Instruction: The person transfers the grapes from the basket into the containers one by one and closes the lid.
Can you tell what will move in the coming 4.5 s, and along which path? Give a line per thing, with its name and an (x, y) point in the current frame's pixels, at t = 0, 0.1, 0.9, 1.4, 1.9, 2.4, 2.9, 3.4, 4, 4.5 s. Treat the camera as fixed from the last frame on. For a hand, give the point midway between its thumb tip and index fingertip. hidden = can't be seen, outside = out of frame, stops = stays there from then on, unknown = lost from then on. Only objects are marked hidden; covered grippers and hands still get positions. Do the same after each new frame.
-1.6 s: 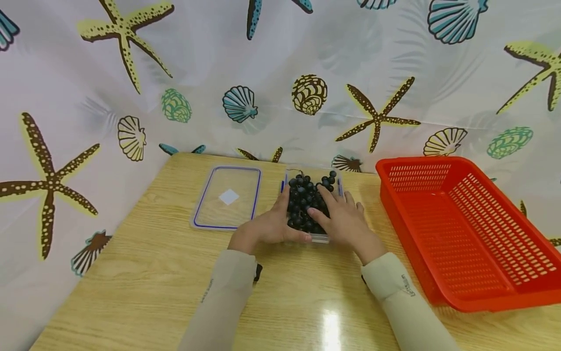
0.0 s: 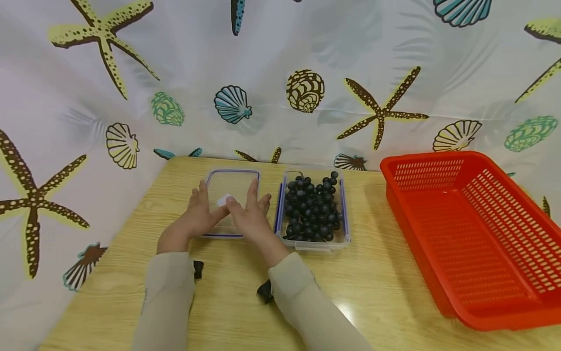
clear plastic lid with blue rim: (230, 200) (230, 200) (226, 195) (220, 177) (225, 163) (227, 153) (233, 148) (228, 144) (238, 146) (244, 160)
left hand: (211, 190) (208, 189) (198, 177) (184, 161) (190, 155) (187, 152) (187, 152) (181, 151) (186, 150) (199, 152)
right hand: (234, 185) (233, 185) (234, 179) (235, 169) (251, 163) (256, 160) (260, 158) (261, 158) (273, 160) (285, 165)

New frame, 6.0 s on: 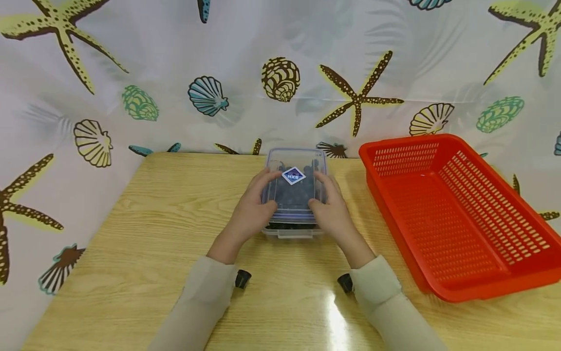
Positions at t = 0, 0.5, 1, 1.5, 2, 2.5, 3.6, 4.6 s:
left hand: (263, 186) (258, 184) (249, 184) (258, 190) (262, 192) (264, 193) (264, 198) (271, 200)
right hand: (294, 184) (288, 187) (278, 186) (283, 186) (287, 186) (289, 188) (295, 192) (309, 187)

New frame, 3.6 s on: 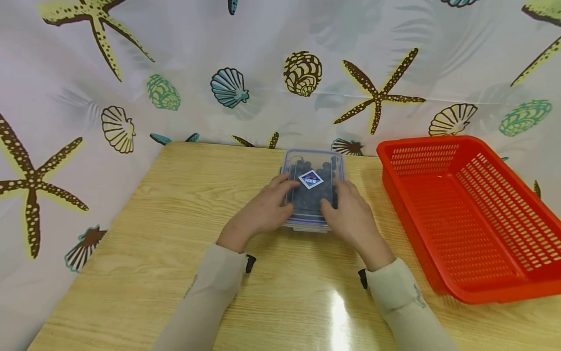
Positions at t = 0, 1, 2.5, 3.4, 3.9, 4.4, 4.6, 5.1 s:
right hand: (311, 187) (325, 182) (325, 179) (321, 176) (322, 176) (322, 175) (319, 173) (313, 176)

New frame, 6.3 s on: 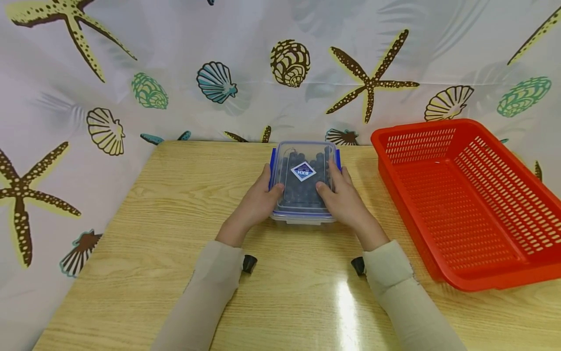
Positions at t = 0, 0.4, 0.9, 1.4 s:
left hand: (261, 171) (264, 170) (270, 173) (273, 177)

